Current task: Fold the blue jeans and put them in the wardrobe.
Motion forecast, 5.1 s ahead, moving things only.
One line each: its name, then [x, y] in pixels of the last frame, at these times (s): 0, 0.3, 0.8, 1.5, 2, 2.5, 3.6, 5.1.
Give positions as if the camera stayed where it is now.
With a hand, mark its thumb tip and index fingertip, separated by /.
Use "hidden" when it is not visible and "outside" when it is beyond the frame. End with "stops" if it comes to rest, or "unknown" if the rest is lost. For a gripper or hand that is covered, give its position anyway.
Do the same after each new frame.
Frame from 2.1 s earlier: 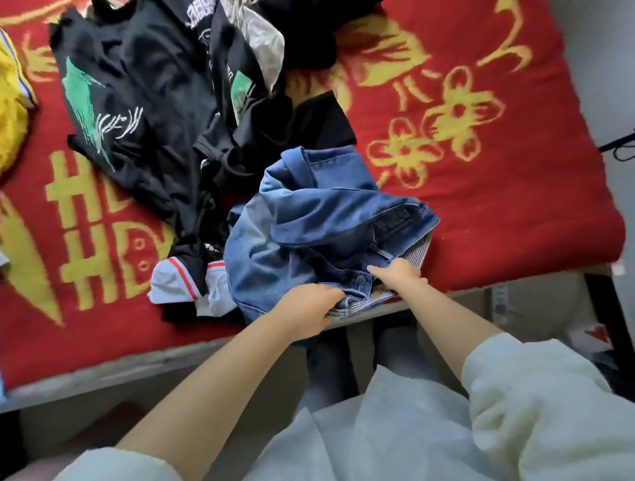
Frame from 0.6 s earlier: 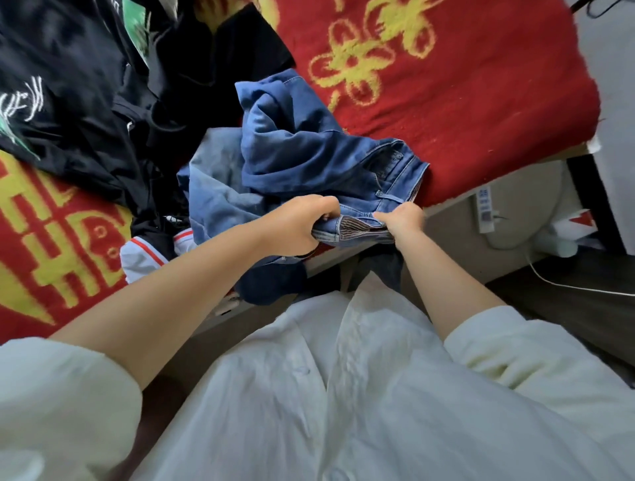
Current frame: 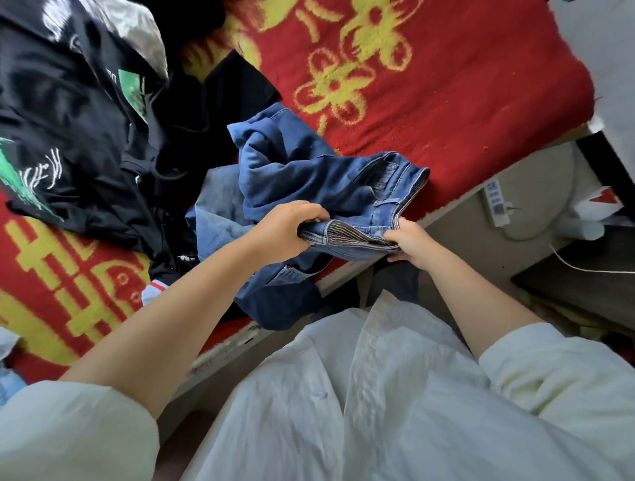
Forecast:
blue jeans: [303, 193] [333, 206] [355, 177] hidden hidden hidden hidden [342, 55]
left hand: [314, 236]/[326, 225] [334, 178]/[354, 144] [349, 50]/[362, 5] unknown
right hand: [381, 237]/[378, 229] [437, 208]/[422, 185] [623, 48]/[503, 46] unknown

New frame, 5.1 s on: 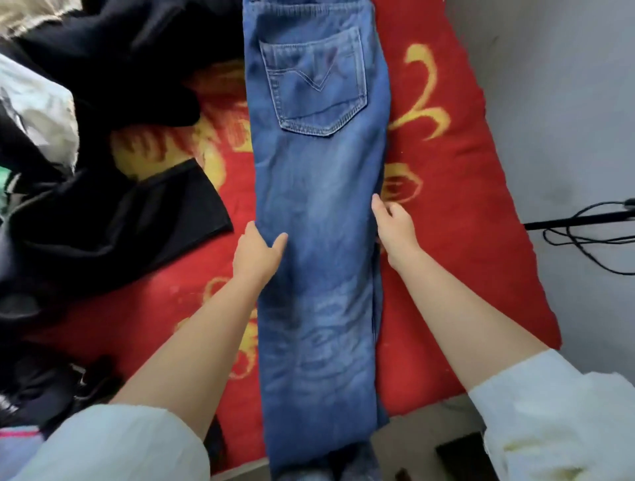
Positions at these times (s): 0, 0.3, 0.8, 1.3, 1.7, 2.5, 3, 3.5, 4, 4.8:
blue jeans: [319, 218] [330, 227] [327, 216] [333, 190] [329, 189] [333, 202] [334, 251] [330, 316] [316, 406] [312, 469]
left hand: [283, 234]/[261, 227] [276, 240]/[274, 239] [283, 171]/[276, 183] [284, 155]/[284, 162] [285, 149]/[286, 160] [279, 139]/[262, 168] [311, 303]/[315, 295] outside/[307, 468] outside outside
right hand: [370, 197]/[366, 213] [401, 201]/[409, 219] [383, 145]/[375, 134] [413, 161]/[440, 147] [395, 93]/[400, 122] [399, 176]/[416, 170] [356, 334]/[351, 327] [367, 441]/[359, 423] outside outside

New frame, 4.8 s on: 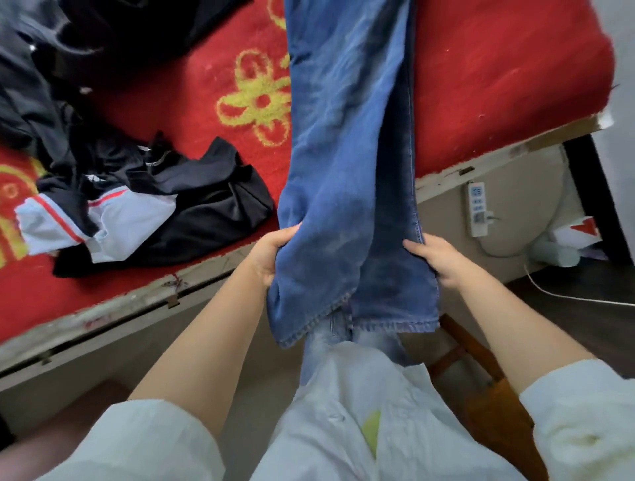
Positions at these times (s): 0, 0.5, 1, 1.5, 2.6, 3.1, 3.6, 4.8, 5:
blue jeans: [347, 139] [365, 119] [391, 124] [386, 126] [352, 158] [352, 255] outside outside outside
left hand: [328, 234]/[322, 240] [347, 221]/[339, 255] [394, 287]/[399, 300] [390, 296]/[394, 302] [321, 350]/[315, 334] [317, 471]/outside [270, 42]/[274, 56] outside outside
right hand: [392, 242]/[389, 240] [421, 290]/[407, 269] [456, 291]/[438, 293] [461, 284]/[442, 286] [410, 335]/[397, 321] outside [486, 24]/[511, 38] outside outside

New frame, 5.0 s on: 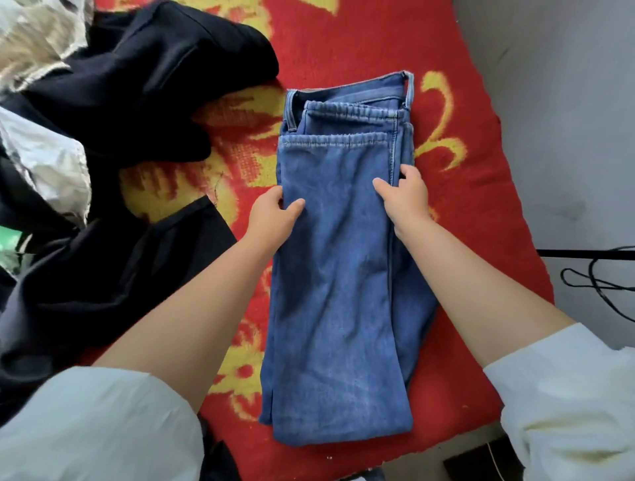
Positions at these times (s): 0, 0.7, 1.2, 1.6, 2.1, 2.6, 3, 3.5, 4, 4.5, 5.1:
blue jeans: [339, 268] [349, 243] [339, 254] [342, 243] [343, 243] [346, 257] [345, 317] [363, 307] [358, 256] [354, 252] [316, 365]
left hand: [300, 195]/[297, 192] [311, 204]/[312, 204] [289, 249]/[283, 254] [297, 197]/[302, 196] [311, 275]/[275, 244] [311, 371]/[302, 356] [302, 450]/[300, 430] [275, 299]/[296, 355] [300, 254]/[290, 258] [299, 249]/[274, 260] [271, 372]/[261, 336]
right hand: [374, 178]/[389, 172] [383, 147]/[424, 112] [366, 198]/[390, 171] [409, 159]/[411, 178] [359, 272]/[399, 245] [380, 368]/[392, 363] [391, 442]/[383, 437] [429, 321]/[402, 331] [346, 268]/[353, 228] [390, 202]/[417, 162] [356, 343]/[349, 340]

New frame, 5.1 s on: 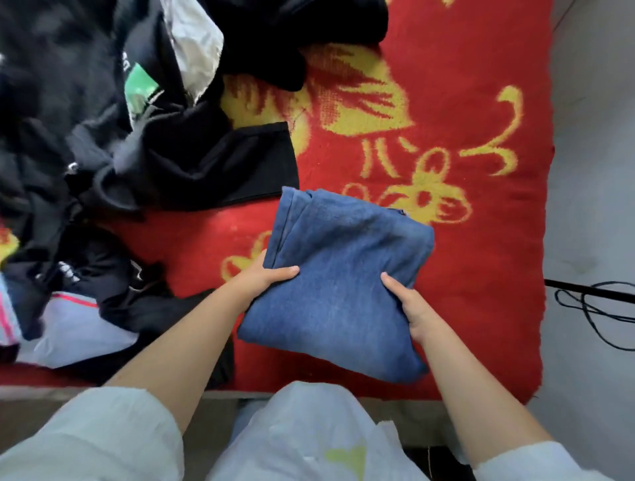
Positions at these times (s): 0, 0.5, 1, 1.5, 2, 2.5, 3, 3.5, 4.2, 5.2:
blue jeans: [337, 283] outside hidden hidden hidden hidden hidden hidden hidden hidden
left hand: [304, 270]/[302, 245] outside unknown
right hand: [375, 278]/[367, 277] [10, 432]/[11, 424] unknown

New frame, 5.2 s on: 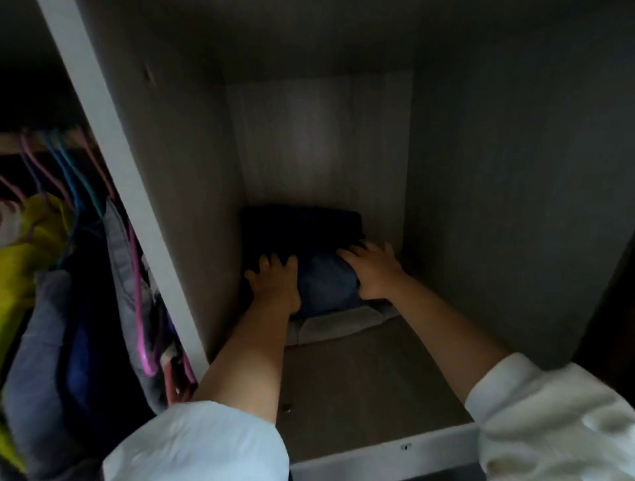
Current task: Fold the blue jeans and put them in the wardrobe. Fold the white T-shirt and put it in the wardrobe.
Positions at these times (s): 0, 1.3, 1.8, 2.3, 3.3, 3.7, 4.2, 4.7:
blue jeans: [313, 260] [316, 273] [297, 309] hidden hidden hidden hidden hidden
left hand: [286, 305]/[291, 251] [300, 264]/[285, 248] [417, 473]/[412, 441] unknown
right hand: [356, 290]/[333, 246] [336, 269]/[337, 252] outside/[574, 469] unknown

